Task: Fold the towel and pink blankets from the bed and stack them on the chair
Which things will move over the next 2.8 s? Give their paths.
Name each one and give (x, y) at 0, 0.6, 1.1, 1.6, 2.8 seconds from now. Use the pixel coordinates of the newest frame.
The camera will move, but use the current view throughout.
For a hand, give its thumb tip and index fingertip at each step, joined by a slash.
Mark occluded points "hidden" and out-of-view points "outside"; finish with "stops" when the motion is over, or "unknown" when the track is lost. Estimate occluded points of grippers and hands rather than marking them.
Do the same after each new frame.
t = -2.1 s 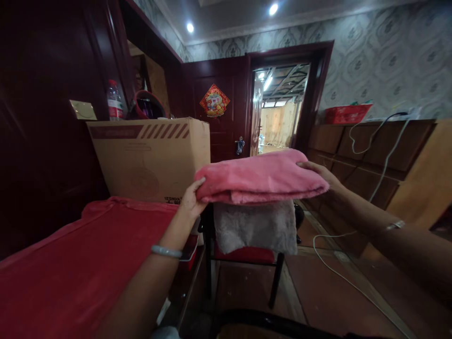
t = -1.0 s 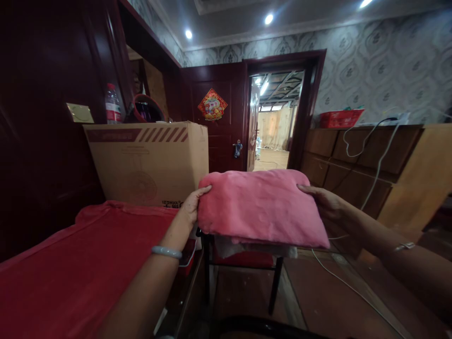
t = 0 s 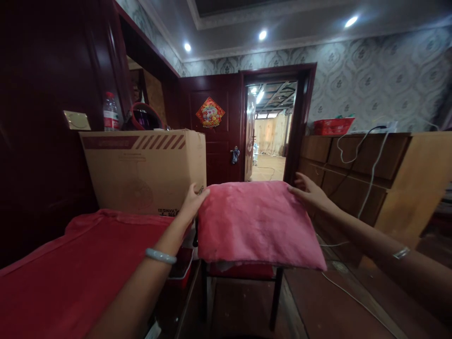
left hand: (214, 191)/(205, 184) (249, 209)/(238, 192) (167, 236)/(165, 222) unknown
right hand: (283, 187)/(284, 177) (250, 199)/(248, 189) (251, 199)/(250, 188) (178, 300)/(156, 279) outside/(73, 331)

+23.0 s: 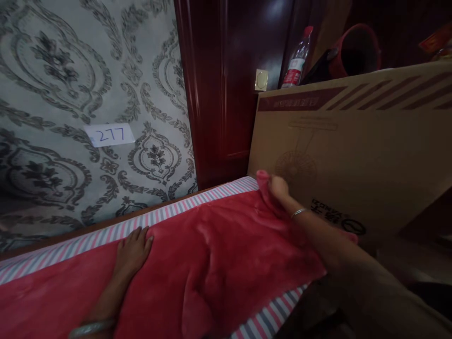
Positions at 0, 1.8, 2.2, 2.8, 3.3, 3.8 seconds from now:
long coral-pink fleece blanket: (191, 273) outside outside outside outside outside
left hand: (149, 236)/(147, 228) (250, 329)/(235, 330) (227, 297)/(226, 289) (210, 230)/(217, 217) (211, 230)/(217, 221) (209, 199)/(207, 200)
right hand: (271, 181)/(270, 181) (243, 312)/(218, 300) (320, 308)/(303, 279) (327, 323)/(306, 304) (288, 330)/(280, 302) (382, 276)/(368, 260)

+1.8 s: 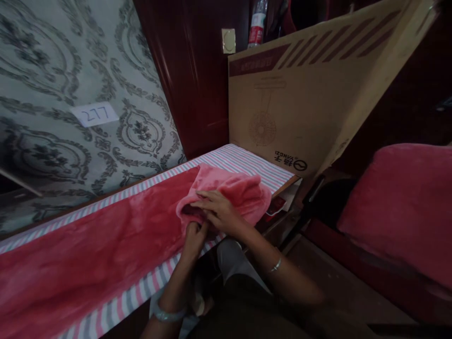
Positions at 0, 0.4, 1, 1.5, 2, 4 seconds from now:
long coral-pink fleece blanket: (127, 245) (128, 244) (131, 241) (129, 241) (123, 237) (185, 210)
left hand: (214, 219)/(208, 224) (199, 207)/(202, 208) (189, 177)/(193, 169) (189, 177)/(193, 171) (181, 152)/(180, 153) (176, 170)/(177, 172)
right hand: (207, 209)/(191, 204) (263, 212)/(254, 199) (262, 214)/(251, 207) (244, 227)/(240, 214) (278, 175)/(273, 169) (296, 169)/(301, 170)

